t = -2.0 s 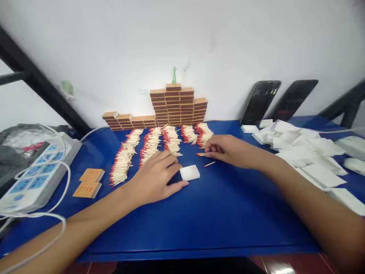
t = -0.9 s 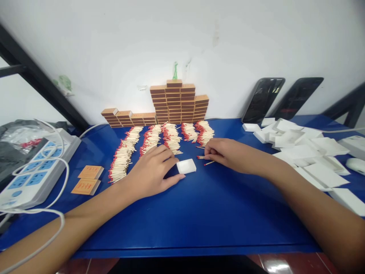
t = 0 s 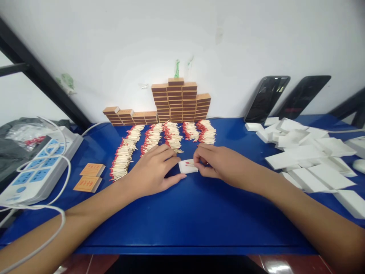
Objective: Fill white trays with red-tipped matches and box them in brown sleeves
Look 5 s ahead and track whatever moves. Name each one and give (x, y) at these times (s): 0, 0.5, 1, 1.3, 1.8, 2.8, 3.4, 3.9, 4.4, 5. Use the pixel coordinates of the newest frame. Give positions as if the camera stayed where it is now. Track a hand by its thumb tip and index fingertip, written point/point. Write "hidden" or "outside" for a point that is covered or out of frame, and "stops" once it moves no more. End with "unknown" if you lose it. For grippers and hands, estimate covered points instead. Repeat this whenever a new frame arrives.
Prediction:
small bunch of red-tipped matches: (192, 165) (188, 172) (187, 172) (189, 170) (188, 171) (187, 171) hidden hidden hidden hidden
single red-tipped match: (210, 163) (210, 163) (210, 163) (210, 163) (210, 163) (206, 161) (188, 170) hidden hidden hidden
small bunch of red-tipped matches: hidden hidden hidden (203, 148) (205, 148) (205, 160) (188, 169) hidden hidden hidden
right hand: (200, 165)/(202, 166) (194, 169)/(196, 170) (192, 170)/(195, 174) (210, 144)/(210, 147) (208, 146)/(212, 148) (208, 159)/(214, 162) (194, 166)/(195, 170) (210, 145)/(211, 144) (211, 145)/(211, 147) (211, 146)/(213, 147)

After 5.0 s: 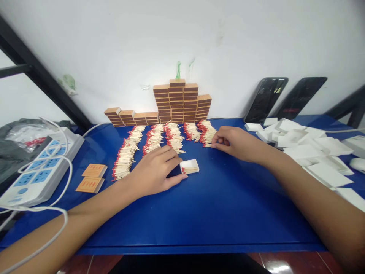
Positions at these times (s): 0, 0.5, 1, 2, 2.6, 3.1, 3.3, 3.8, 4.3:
small bunch of red-tipped matches: (208, 146) (208, 147) (197, 157) (192, 168) hidden hidden hidden hidden hidden
right hand: (212, 145)/(215, 146) (212, 146)/(216, 148) (200, 155)/(206, 158) (199, 158)/(201, 162) (211, 144)/(213, 147) (215, 141)/(214, 143) (215, 141)/(216, 144) (213, 144)/(217, 148) (211, 147)/(216, 151)

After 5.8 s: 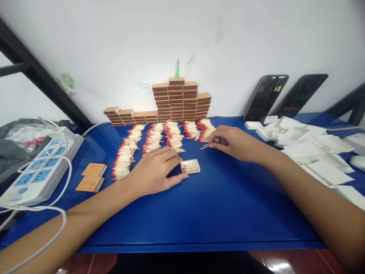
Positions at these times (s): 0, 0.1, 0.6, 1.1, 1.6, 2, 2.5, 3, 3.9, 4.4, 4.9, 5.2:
small bunch of red-tipped matches: (205, 147) (205, 147) (207, 149) (208, 148) (207, 148) (205, 150) (205, 154) (203, 155) (191, 165) hidden hidden hidden
right hand: (211, 144)/(210, 145) (210, 144)/(212, 147) (212, 140)/(213, 143) (212, 143)/(212, 143) (210, 145)/(214, 148) (208, 148)/(213, 151) (207, 149)/(213, 153) (204, 156)/(209, 157) (195, 160)/(197, 162) (211, 141)/(209, 141) (211, 142)/(215, 145) (212, 144)/(215, 147)

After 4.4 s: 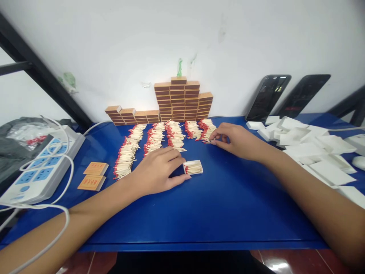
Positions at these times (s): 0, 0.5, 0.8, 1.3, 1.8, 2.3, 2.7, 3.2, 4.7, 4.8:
white matchbox tray: (193, 167) (193, 168) (193, 167) (191, 161) (189, 159) (190, 162) (194, 169) stops
small bunch of red-tipped matches: hidden (209, 142) (209, 145) (205, 144) (197, 153) (191, 161) (194, 168) hidden hidden hidden
left hand: (191, 175)/(185, 164) (192, 175)/(184, 165) (191, 175)/(184, 164) (189, 170)/(182, 160) (187, 166)/(180, 157) (190, 171)/(183, 160) (192, 176)/(185, 165) (193, 178)/(185, 168) (191, 175)/(185, 165) (191, 176)/(185, 165)
right hand: (212, 140)/(211, 141) (213, 142)/(216, 145) (214, 144)/(216, 146) (209, 143)/(213, 145) (202, 153)/(205, 156) (198, 160)/(199, 162) (197, 162)/(198, 163) (194, 167)/(193, 169) (213, 140)/(213, 141) (213, 140)/(213, 142)

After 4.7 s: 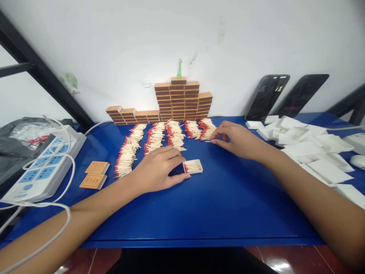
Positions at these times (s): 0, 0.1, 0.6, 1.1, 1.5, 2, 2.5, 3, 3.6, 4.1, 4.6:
small bunch of red-tipped matches: hidden (209, 142) (208, 143) (208, 143) (207, 143) (197, 154) (192, 162) (192, 163) hidden hidden hidden
right hand: (213, 141)/(212, 142) (212, 141)/(212, 143) (213, 139)/(212, 142) (214, 140)/(214, 144) (210, 143)/(213, 145) (202, 151)/(205, 156) (199, 159)/(201, 161) (199, 152)/(201, 157) (206, 142)/(207, 144) (206, 141)/(207, 143) (205, 142)/(204, 141)

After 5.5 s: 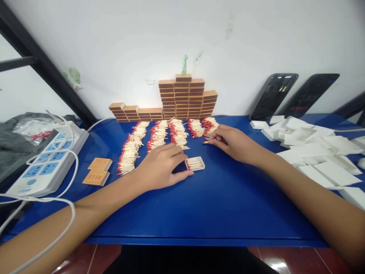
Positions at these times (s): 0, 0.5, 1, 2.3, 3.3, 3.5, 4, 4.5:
small bunch of red-tipped matches: (208, 142) (193, 161) hidden hidden hidden hidden hidden hidden
small bunch of red-tipped matches: hidden hidden hidden (209, 135) (208, 140) (208, 140) (199, 154) (194, 160)
right hand: (209, 140)/(212, 144) (196, 160)/(196, 163) (212, 139)/(211, 140) (213, 136)/(211, 136) (211, 140)/(212, 140) (211, 140)/(212, 142) (203, 152)/(205, 155) (199, 158)/(197, 160)

